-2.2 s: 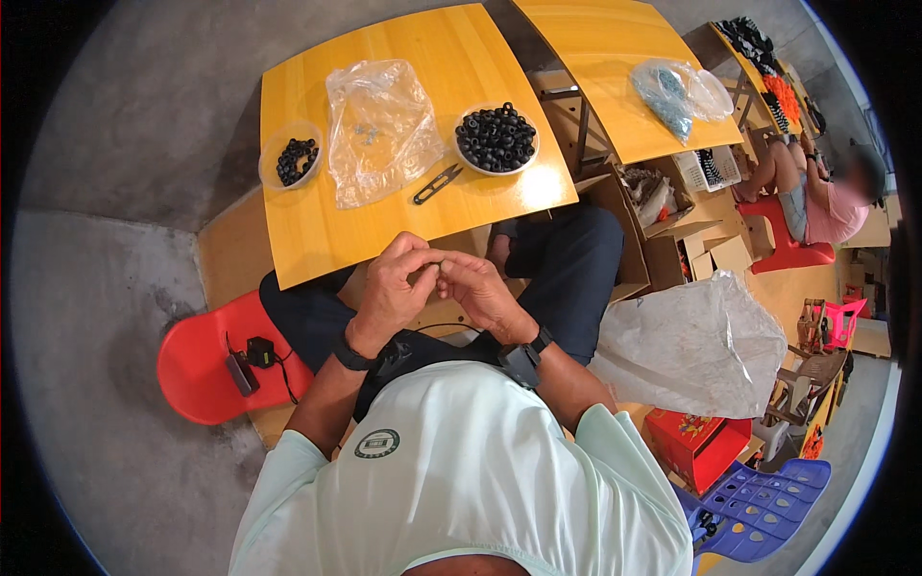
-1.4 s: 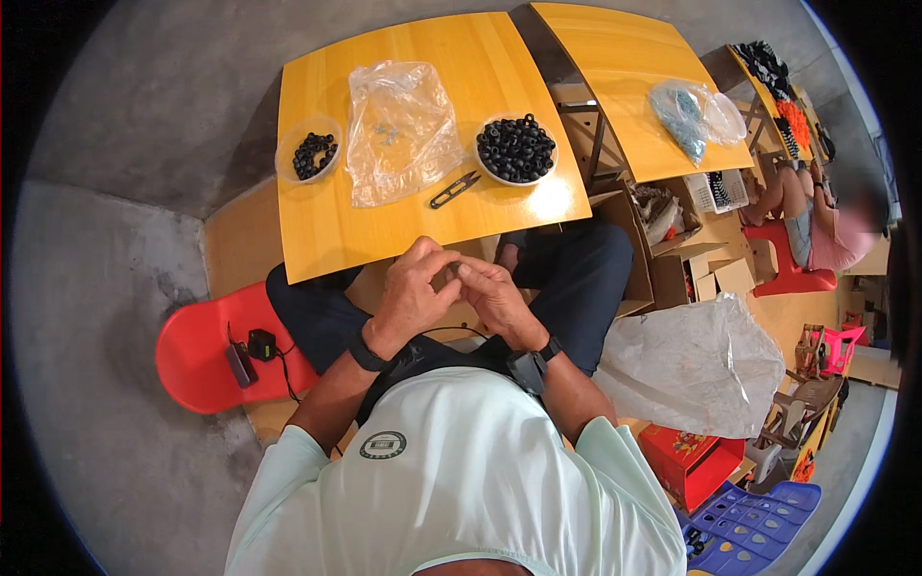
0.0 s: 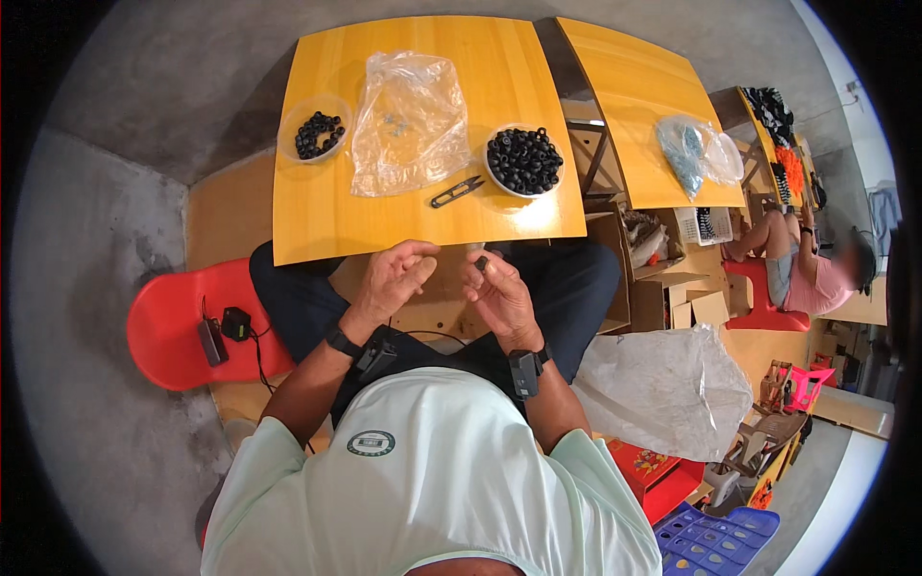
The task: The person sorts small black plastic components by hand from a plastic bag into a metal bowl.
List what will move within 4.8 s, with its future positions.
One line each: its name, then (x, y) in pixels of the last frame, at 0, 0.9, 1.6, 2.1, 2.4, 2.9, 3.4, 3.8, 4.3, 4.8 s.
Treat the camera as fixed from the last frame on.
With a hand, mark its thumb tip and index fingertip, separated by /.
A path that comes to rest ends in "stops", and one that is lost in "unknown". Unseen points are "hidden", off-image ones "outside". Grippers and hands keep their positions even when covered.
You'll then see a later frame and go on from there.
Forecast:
black plastic cord stopper: (481, 264) (633, 274) hidden hidden hidden hidden hidden hidden hidden hidden
left hand: (432, 265)/(438, 254) (382, 232)/(380, 234) (377, 227)/(377, 232) (375, 225)/(376, 231) (379, 224)/(380, 229) (380, 224)/(383, 230) (381, 225)/(383, 231) (382, 224)/(384, 230) (377, 226)/(379, 231) (374, 227)/(377, 233)
right hand: (493, 264)/(466, 254) (639, 279)/(626, 261) (622, 294)/(619, 292) (626, 238)/(627, 234) (541, 163)/(545, 156) (527, 157)/(530, 150) (529, 160)/(537, 156) (527, 161)/(535, 156) (568, 152)/(567, 148) (544, 139)/(545, 129)

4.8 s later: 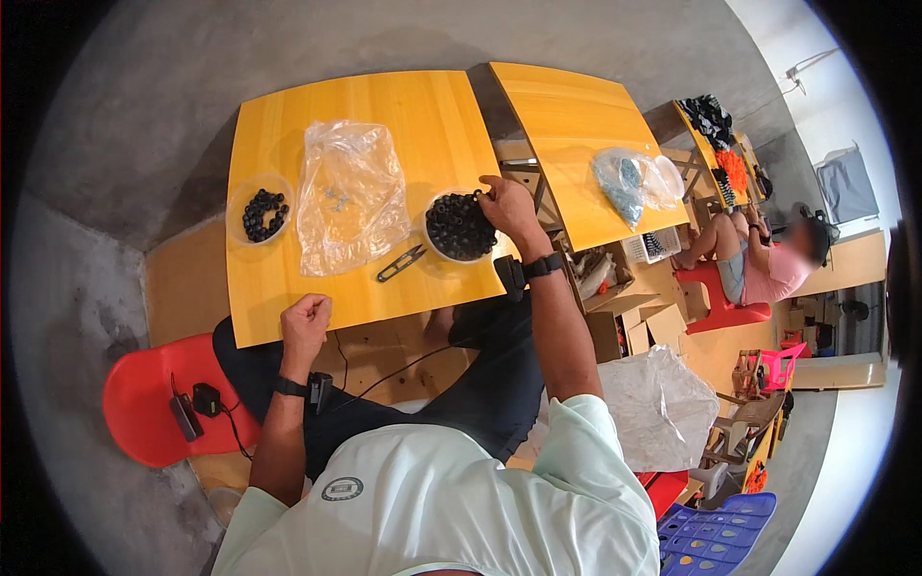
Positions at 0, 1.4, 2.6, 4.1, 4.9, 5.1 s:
round black plastic component: (478, 193) (372, 318) (390, 320) (424, 294) stops
left hand: (327, 301)/(330, 306) (372, 328)/(372, 313) (390, 329)/(392, 315) (440, 216)/(441, 209) (444, 221)/(447, 211) (447, 223)/(447, 215)
right hand: (483, 196)/(483, 184) (385, 318)/(371, 318) (398, 316)/(391, 323) (430, 290)/(425, 296) stops

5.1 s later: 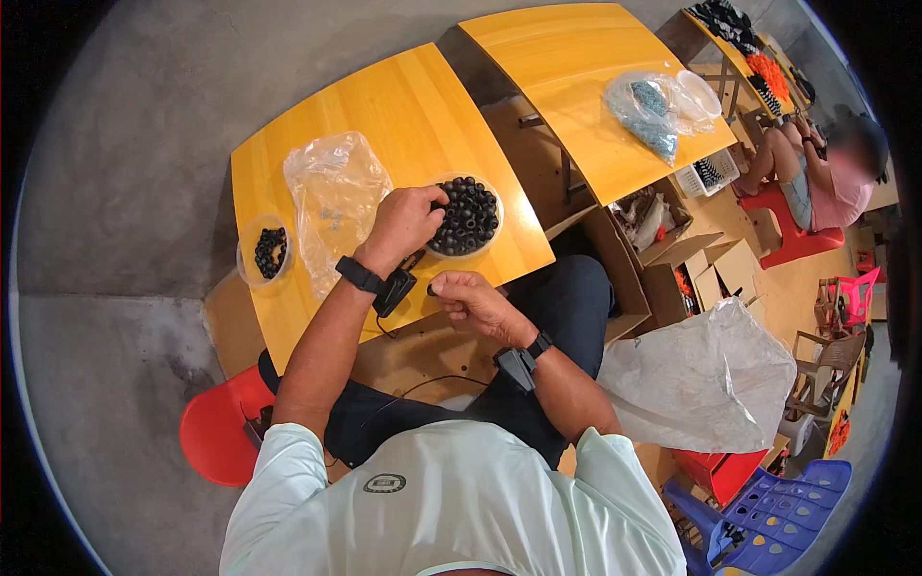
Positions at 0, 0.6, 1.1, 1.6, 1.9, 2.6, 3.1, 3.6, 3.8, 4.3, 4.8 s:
round black plastic component: (431, 289) (432, 287) (436, 281) (439, 279) (423, 287) (411, 306) (402, 310) (427, 313) (437, 318) (429, 311) (418, 322)
left hand: (442, 212)/(443, 203) (451, 208)/(444, 200) (448, 201)/(441, 199) (368, 298)/(363, 297) (370, 302)/(364, 300) (380, 334)/(374, 322) (405, 342)/(399, 329) (325, 233)/(323, 229) (331, 224)/(330, 222) (324, 225)/(322, 223) (403, 330)/(402, 328)
right hand: (435, 285)/(436, 292) (435, 283)/(436, 292) (440, 276)/(450, 286) (442, 276)/(442, 287) (430, 280)/(423, 288) (418, 300)/(409, 308) (410, 307)/(395, 312) (438, 309)/(432, 315) (448, 314)/(441, 318) (437, 311)/(428, 313) (428, 321)/(417, 322)

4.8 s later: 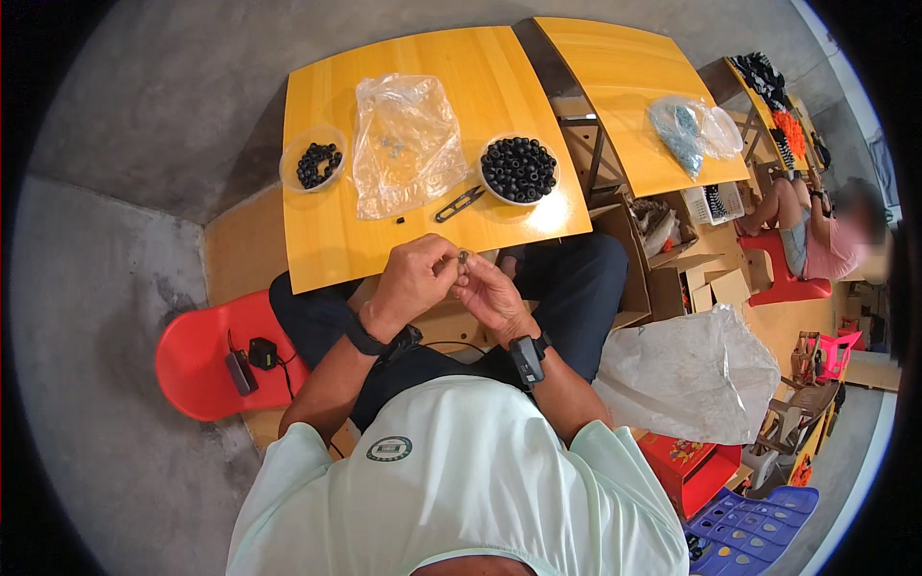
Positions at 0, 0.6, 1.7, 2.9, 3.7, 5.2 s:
round black plastic component: (462, 258) (458, 272) (459, 276) (454, 265) (456, 264) (449, 276)
left hand: (452, 259)/(452, 256) (451, 273)/(457, 266) (453, 273)/(455, 271) (455, 289)/(452, 282) (428, 276)/(437, 262) (439, 279)/(444, 272)
right hand: (473, 258)/(460, 258) (464, 267)/(452, 268) (467, 276)/(451, 275) (464, 266)/(444, 262) (469, 265)/(452, 261) (458, 275)/(444, 274)

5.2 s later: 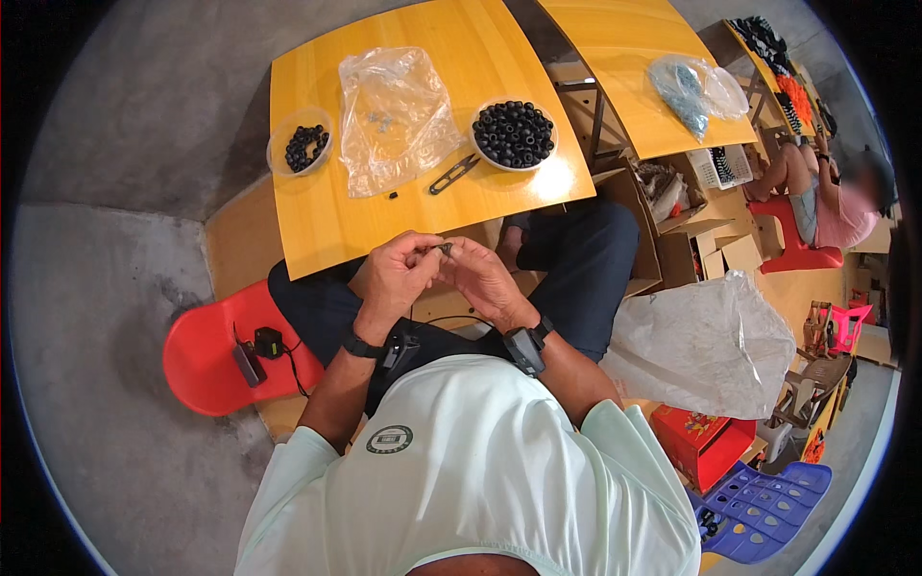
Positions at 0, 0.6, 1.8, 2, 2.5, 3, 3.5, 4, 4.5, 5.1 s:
left hand: (436, 253)/(441, 246) (438, 260)/(441, 249) (460, 268)/(451, 245) (464, 264)/(456, 245) (461, 260)/(461, 240) (466, 250)/(462, 243) (453, 243)/(455, 244) (451, 239)/(453, 244) (451, 235)/(459, 239) (439, 246)/(443, 226)
right hand: (455, 248)/(441, 248) (450, 252)/(434, 250) (468, 250)/(445, 252) (464, 258)/(443, 257) (458, 260)/(441, 260) (456, 265)/(442, 263) (451, 264)/(439, 264) (443, 265)/(437, 270) (445, 263)/(437, 263) (447, 234)/(428, 231)

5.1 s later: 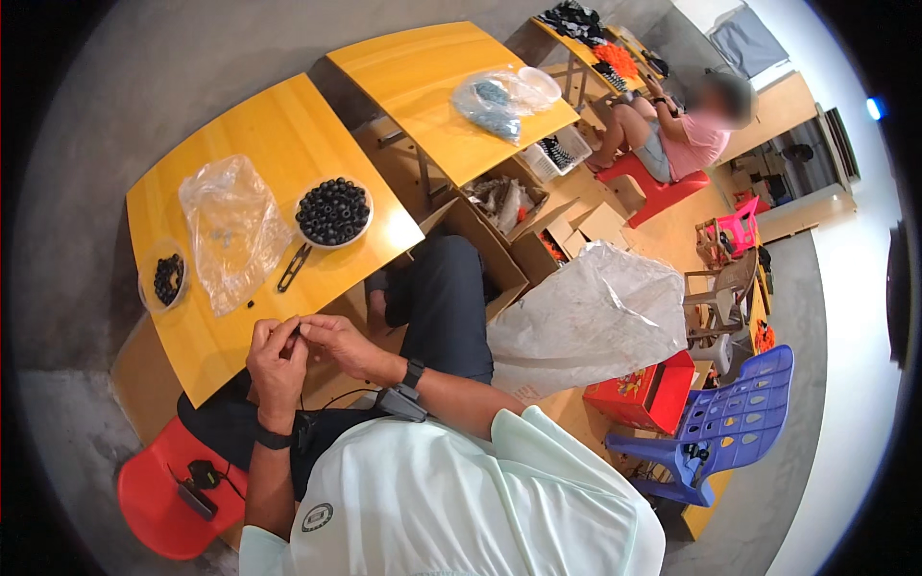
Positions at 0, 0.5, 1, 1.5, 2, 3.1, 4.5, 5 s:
right hand: (302, 327)/(287, 329) (309, 330)/(295, 334) (308, 327)/(293, 334) (316, 322)/(298, 338) (317, 327)/(296, 331) (322, 323)/(298, 328) (301, 350)/(300, 342) (303, 349)/(295, 340)

